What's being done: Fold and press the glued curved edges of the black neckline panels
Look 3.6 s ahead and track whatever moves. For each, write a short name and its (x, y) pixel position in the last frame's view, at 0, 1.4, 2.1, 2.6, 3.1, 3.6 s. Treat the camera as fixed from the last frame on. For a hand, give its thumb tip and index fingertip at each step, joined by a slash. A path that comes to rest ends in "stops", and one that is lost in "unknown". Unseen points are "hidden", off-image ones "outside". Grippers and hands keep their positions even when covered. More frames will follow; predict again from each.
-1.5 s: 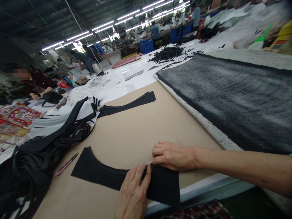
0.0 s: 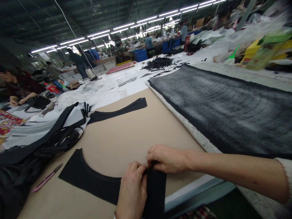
left hand: (142, 174)/(150, 172) (146, 186)/(151, 170) (147, 185)/(151, 170) (147, 186)/(152, 170) (143, 192)/(148, 173) (119, 192)/(125, 178)
right hand: (155, 168)/(152, 170) (163, 167)/(155, 168) (162, 172)/(156, 170) (170, 165)/(159, 164) (166, 170)/(154, 173) (162, 173)/(147, 173)

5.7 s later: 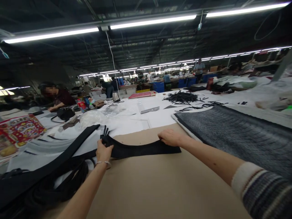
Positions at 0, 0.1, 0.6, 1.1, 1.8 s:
black neckline panel: (139, 150) (139, 150) (137, 152) (167, 158) (167, 158)
right hand: (163, 139)/(162, 141) (162, 139)/(161, 140) (181, 148)/(174, 147) unknown

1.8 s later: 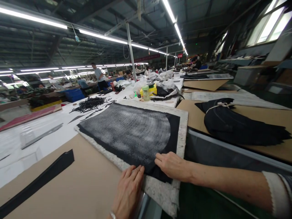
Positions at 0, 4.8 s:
black neckline panel: (172, 141) outside

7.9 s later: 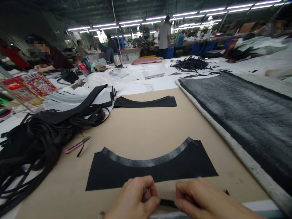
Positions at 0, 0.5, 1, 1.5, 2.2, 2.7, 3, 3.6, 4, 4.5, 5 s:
narrow black fabric strip: (167, 203) (149, 166) (149, 166) (147, 165) (147, 165) (147, 165) (147, 165) (151, 165) (151, 165) (152, 165) (154, 164)
left hand: (156, 200)/(156, 203) (141, 165)/(141, 167) (140, 165)/(139, 168) (138, 164)/(138, 168) (138, 165)/(138, 168) (139, 164)/(138, 169) (138, 164)/(137, 166) (141, 179)/(153, 167) (142, 177)/(154, 166) (143, 176)/(157, 166) (157, 174)/(167, 162)
right hand: (179, 201)/(185, 215) (160, 162)/(160, 170) (160, 161)/(160, 168) (157, 161)/(158, 167) (157, 159)/(158, 165) (157, 160)/(158, 166) (156, 162)/(157, 161) (160, 160)/(163, 156) (174, 156)/(175, 160) (172, 156)/(175, 158) (174, 156)/(179, 151)

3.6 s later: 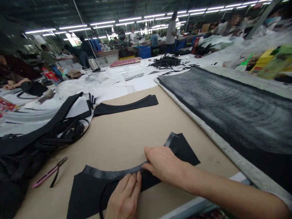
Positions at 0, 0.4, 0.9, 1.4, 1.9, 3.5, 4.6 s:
narrow black fabric strip: (138, 172) (138, 172) (140, 171) (141, 170) (148, 166) (150, 164) (135, 173)
left hand: (129, 190)/(140, 173) (130, 188)/(142, 172) (132, 186)/(145, 171) (146, 178)/(154, 163) (151, 175)/(156, 163) (150, 173)/(159, 161) (101, 185)/(109, 185)
right hand: (147, 164)/(149, 159) (159, 156)/(161, 159) (158, 156)/(162, 157) (159, 156)/(163, 149) (174, 143)/(167, 139) (178, 136)/(175, 134) (148, 179)/(129, 180)

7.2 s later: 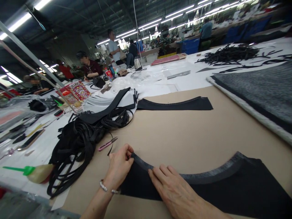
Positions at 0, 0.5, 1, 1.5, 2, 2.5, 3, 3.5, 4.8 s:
black neckline panel: (198, 190) (198, 190) (198, 190) (198, 190) (198, 190) (188, 191) (187, 192) (187, 192) (184, 190)
narrow black fabric strip: (193, 181) (192, 180) (191, 180) (187, 180) stops
left hand: (130, 159)/(132, 154) (129, 159)/(132, 153) (130, 160)/(133, 160) (125, 160)/(132, 158) (122, 155)/(128, 152) (132, 162)/(135, 158) (130, 163)/(132, 161) (129, 165)/(132, 162) (126, 161)/(136, 163)
right hand: (165, 188)/(151, 176) (163, 187)/(151, 177) (162, 187)/(150, 176) (155, 183)/(151, 178) (155, 178)/(149, 177) (140, 166)/(139, 159) (139, 165)/(137, 160) (139, 169)/(137, 165) (144, 172)/(137, 165)

